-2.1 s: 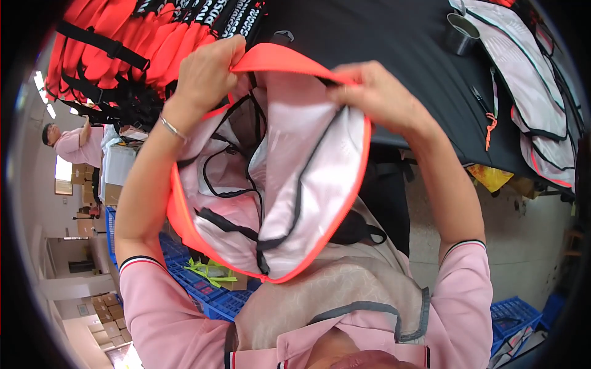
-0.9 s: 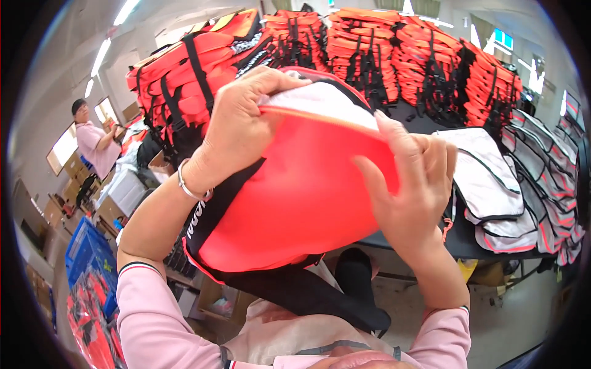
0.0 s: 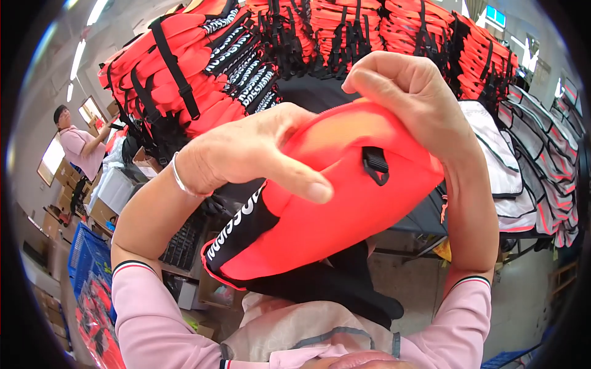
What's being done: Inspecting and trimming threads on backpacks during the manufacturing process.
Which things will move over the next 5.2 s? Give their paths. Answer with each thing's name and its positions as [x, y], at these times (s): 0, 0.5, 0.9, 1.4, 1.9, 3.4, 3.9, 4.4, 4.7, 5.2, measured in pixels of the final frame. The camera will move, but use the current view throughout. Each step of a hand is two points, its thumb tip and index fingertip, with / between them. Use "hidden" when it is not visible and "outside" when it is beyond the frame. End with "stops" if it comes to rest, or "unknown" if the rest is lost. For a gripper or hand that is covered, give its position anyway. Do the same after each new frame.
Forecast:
neon red and black backpack: [319, 198] [312, 215] [314, 222] [305, 204] [319, 209] [258, 183] [268, 174] [273, 178] [278, 187] [283, 193]
left hand: [320, 204]/[343, 160] [324, 187]/[345, 143] [321, 226]/[336, 188] [294, 86]/[321, 114] [319, 151]/[324, 120] [231, 112]/[225, 106] [199, 110]/[201, 103] [244, 117]/[258, 69] [286, 117]/[287, 105] [281, 107]/[304, 107]
right hand: [358, 74]/[350, 93] [327, 85]/[332, 85] [296, 105]/[293, 96] [335, 136]/[349, 108] [405, 183]/[433, 169] [249, 117]/[261, 105] [288, 89]/[290, 82] [311, 104]/[319, 109] [297, 160]/[299, 156] [324, 149]/[334, 143]

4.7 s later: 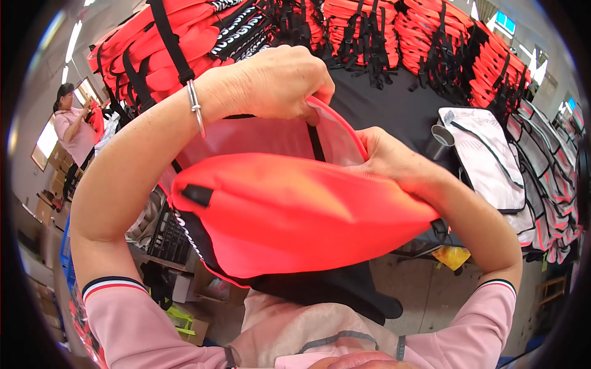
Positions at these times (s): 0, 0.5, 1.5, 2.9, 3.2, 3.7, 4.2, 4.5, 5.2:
neon red and black backpack: [300, 203] [303, 207] [305, 215] [273, 196] [263, 151] [329, 132] [331, 150] [329, 179] [345, 168]
left hand: [313, 120]/[314, 105] [307, 107]/[334, 109] [295, 140]/[300, 137] [186, 109]/[189, 85] [196, 37]/[196, 29] [291, 8]/[293, 8] [375, 140]/[354, 142] [354, 217]/[354, 199] [321, 199]/[340, 194]
right hand: [327, 176]/[326, 168] [351, 159]/[363, 153] [359, 185]/[367, 183] [417, 55]/[416, 46] [375, 112]/[374, 104] [370, 222]/[371, 112] [383, 206]/[389, 186] [392, 231]/[396, 210] [359, 220]/[366, 208]

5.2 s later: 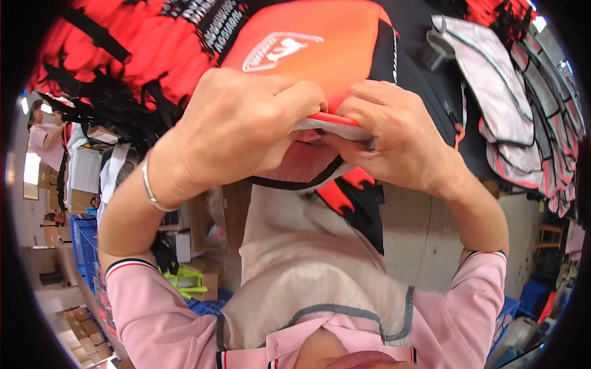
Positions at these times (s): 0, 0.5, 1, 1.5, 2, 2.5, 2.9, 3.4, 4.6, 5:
neon red and black backpack: [309, 78] [288, 50] [345, 83] [332, 118] [304, 103] [251, 56] [251, 62] [291, 17] [294, 127] [286, 118]
left hand: [281, 127]/[306, 116] [277, 90]/[271, 101] [262, 167]/[256, 141] [299, 205]/[305, 180] [275, 140]/[277, 131] [201, 4]/[191, 16] [217, 27]/[196, 5] [282, 86]/[322, 40] [298, 140]/[302, 155] [316, 155]/[324, 166]
right hand: [341, 151]/[349, 133] [377, 28]/[380, 2] [475, 69]/[486, 83] [315, 199]/[318, 172] [311, 157]/[319, 142] outside outside outside [313, 142]/[301, 153] [302, 119]/[322, 137]

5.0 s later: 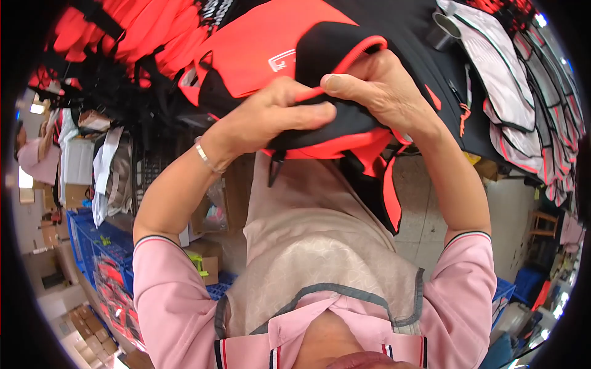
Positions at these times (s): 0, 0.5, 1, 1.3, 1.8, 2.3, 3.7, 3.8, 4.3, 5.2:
neon red and black backpack: [305, 83] [326, 15] outside hidden [74, 201] [283, 150] [301, 140] [301, 141] [301, 141] [309, 50]
right hand: [322, 84]/[340, 105] [445, 73]/[486, 38] unknown

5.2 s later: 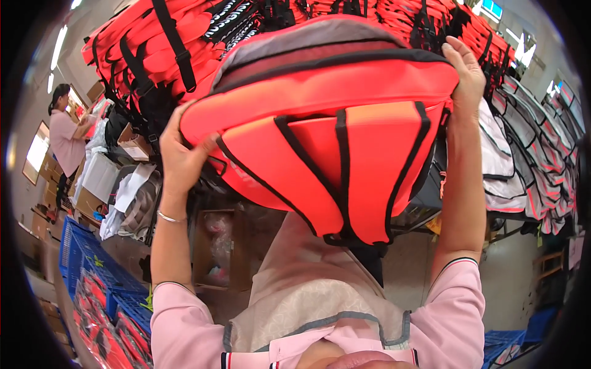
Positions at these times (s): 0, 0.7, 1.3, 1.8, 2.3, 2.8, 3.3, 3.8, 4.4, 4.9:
neon red and black backpack: [323, 129] [327, 178] [335, 192] [342, 182] [335, 178] [344, 178] [340, 178] [329, 189] [323, 197] [325, 197]
black thread snips with orange cord: [435, 163] [435, 163] [435, 163] [435, 163] [435, 163] [434, 164] [432, 166] [389, 133] [390, 147] [394, 142]
left hand: [216, 132]/[196, 99] [297, 130]/[296, 116] [292, 160]/[299, 152] [314, 168]/[324, 158] [296, 129]/[315, 105] [318, 95]/[323, 91] [360, 115]/[360, 99] [359, 162]/[359, 145] [353, 152]/[352, 150] [349, 149]/[346, 147]
right hand: [448, 44]/[448, 37] [396, 136]/[401, 117] [310, 167]/[295, 159] [305, 80]/[307, 70] [305, 94]/[309, 70] [409, 140]/[413, 134] [435, 172]/[437, 157] [379, 141]/[392, 134] [377, 154]/[391, 144] [381, 145]/[393, 133]

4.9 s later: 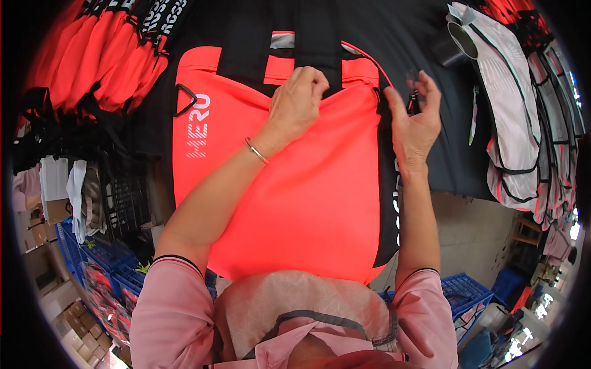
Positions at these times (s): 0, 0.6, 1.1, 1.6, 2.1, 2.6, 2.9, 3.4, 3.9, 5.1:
neon red and black backpack: [286, 166] [281, 166] [284, 167] [287, 168] [285, 165] [284, 165] [290, 157] [303, 158] [300, 163] [297, 157]
black thread snips with orange cord: [414, 98] [359, 127] [363, 129] [387, 76] [340, 77] [339, 81] [388, 24] [370, 55] [382, 57] [357, 71]
left hand: [326, 88]/[322, 84] [343, 97]/[341, 89] [321, 79]/[318, 78] [332, 93]/[326, 91] [324, 83]/[316, 89] [326, 82]/[316, 88] [376, 210]/[360, 205] [327, 89]/[313, 86] [334, 87]/[331, 81] [344, 192]/[340, 177]
right hand: [385, 90]/[410, 74] [363, 123]/[355, 110] [368, 124]/[353, 106] [378, 90]/[378, 59] [352, 82]/[357, 69] [347, 84]/[355, 75] [362, 29]/[377, 18] [356, 62]/[362, 60] [358, 60]/[361, 60] [348, 79]/[361, 67]

